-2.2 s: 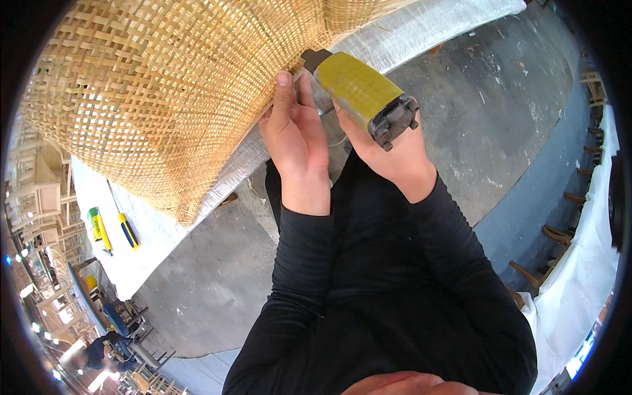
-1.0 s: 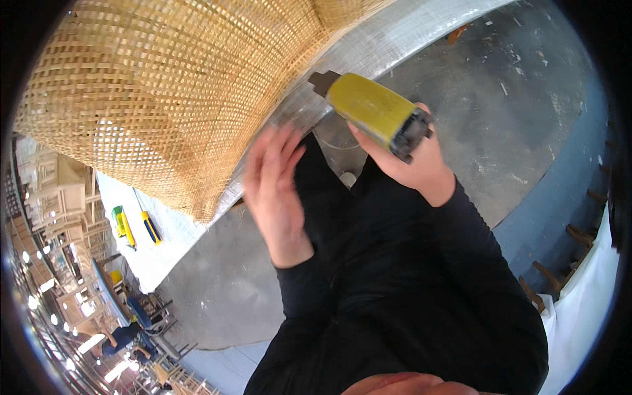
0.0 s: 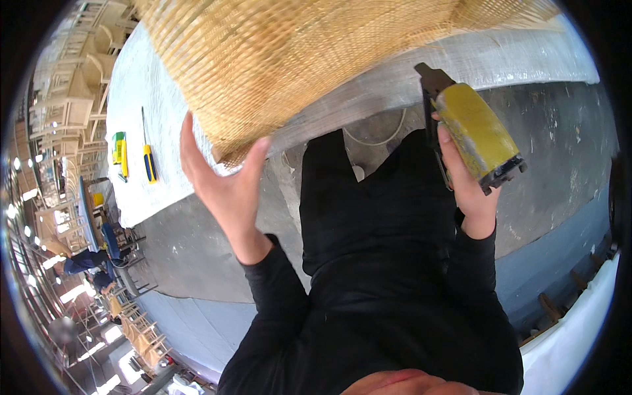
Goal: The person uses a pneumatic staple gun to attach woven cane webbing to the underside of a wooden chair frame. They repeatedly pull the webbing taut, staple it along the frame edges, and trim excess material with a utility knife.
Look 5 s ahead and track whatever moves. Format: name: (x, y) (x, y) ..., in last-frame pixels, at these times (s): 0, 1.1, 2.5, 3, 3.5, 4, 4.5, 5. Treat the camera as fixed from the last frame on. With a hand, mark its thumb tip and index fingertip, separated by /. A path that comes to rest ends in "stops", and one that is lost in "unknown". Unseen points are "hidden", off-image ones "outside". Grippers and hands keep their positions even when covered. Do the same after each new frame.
yellow pneumatic staple gun: (472, 130) (449, 104) (440, 101) (434, 98) (428, 104) (424, 103) (416, 105) (407, 106)
woven cane webbing on wooden chair frame: (281, 54) (261, 39) (265, 36) (261, 34) (260, 37) (266, 30) (265, 34) (265, 38)
left hand: (256, 140)/(190, 122) (293, 105)/(182, 89) (294, 103)/(185, 90) (293, 104)/(184, 89) (293, 106)/(186, 90) (293, 104)/(189, 86) unknown
right hand: (437, 138)/(446, 121) (412, 125)/(434, 94) (408, 128)/(426, 102) (401, 131)/(415, 99) (397, 138)/(416, 100) (395, 133)/(418, 98) (390, 141)/(416, 96) (383, 142)/(403, 97)

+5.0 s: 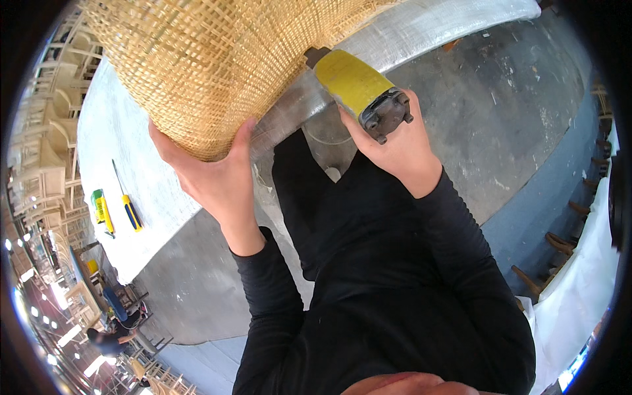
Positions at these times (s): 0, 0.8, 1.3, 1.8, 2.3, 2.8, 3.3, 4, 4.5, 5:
yellow pneumatic staple gun: (358, 89) (355, 98) (349, 107) (381, 128) (412, 108) (388, 98) (384, 94) (373, 99) (365, 98) (367, 107)
woven cane webbing on wooden chair frame: (212, 61) (217, 62) (211, 66) (205, 70) (243, 78) (236, 72) (229, 74) (231, 69) (233, 67) (239, 71)
right hand: (345, 129)/(352, 81) (345, 133)/(348, 102) (335, 141)/(340, 111) (373, 150)/(387, 122) (393, 140)/(408, 106) (364, 130)/(374, 88) (365, 140)/(378, 88) (361, 128)/(363, 101) (353, 134)/(361, 88) (355, 131)/(357, 112)

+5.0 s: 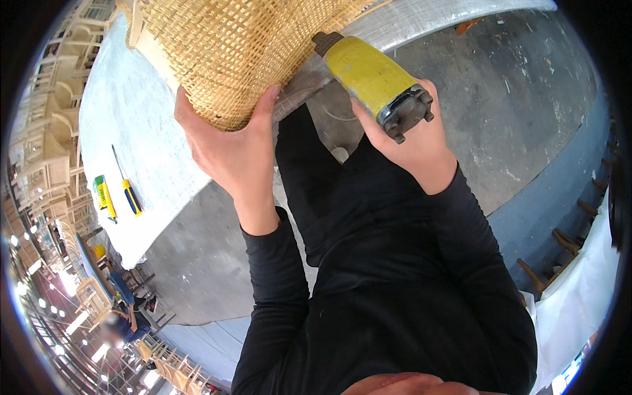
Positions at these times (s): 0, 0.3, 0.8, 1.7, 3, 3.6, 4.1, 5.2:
yellow pneumatic staple gun: (373, 81) (369, 77) (372, 88) (350, 85) (341, 101) (329, 108) (324, 112) (398, 91)
woven cane webbing on wooden chair frame: (235, 47) (238, 42) (240, 52) (239, 47) (252, 49) (250, 48) (249, 57) (282, 43)
left hand: (275, 88)/(187, 86) (271, 87)/(185, 87) (274, 90)/(185, 85) (272, 85)/(187, 79) (270, 89)/(195, 71) (264, 90)/(197, 71) (264, 94)/(198, 76) (319, 59)/(275, 55)
right hand: (360, 108)/(361, 87) (354, 116)/(361, 74) (356, 114)/(361, 87) (340, 125)/(353, 79) (334, 129)/(334, 109) (322, 136)/(318, 117) (316, 148)/(318, 113) (375, 124)/(389, 78)

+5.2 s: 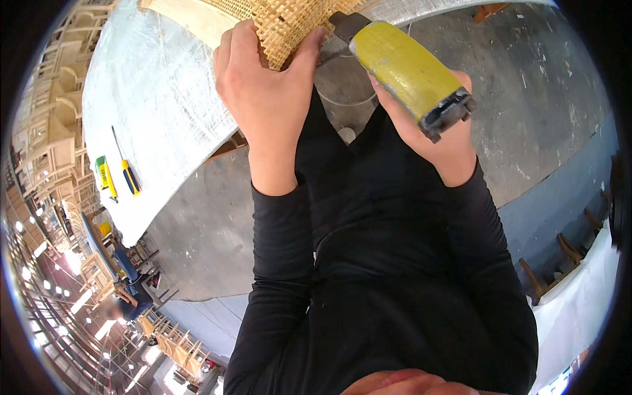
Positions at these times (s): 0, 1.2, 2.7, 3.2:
yellow pneumatic staple gun: (405, 73) (385, 66) (374, 79) (369, 83)
left hand: (317, 35)/(269, 32) (315, 35)/(270, 42) (304, 46)/(268, 35) (304, 47)/(270, 33)
right hand: (378, 108)/(394, 58) (367, 105)/(384, 52) (360, 106)/(374, 69) (351, 122)/(362, 69)

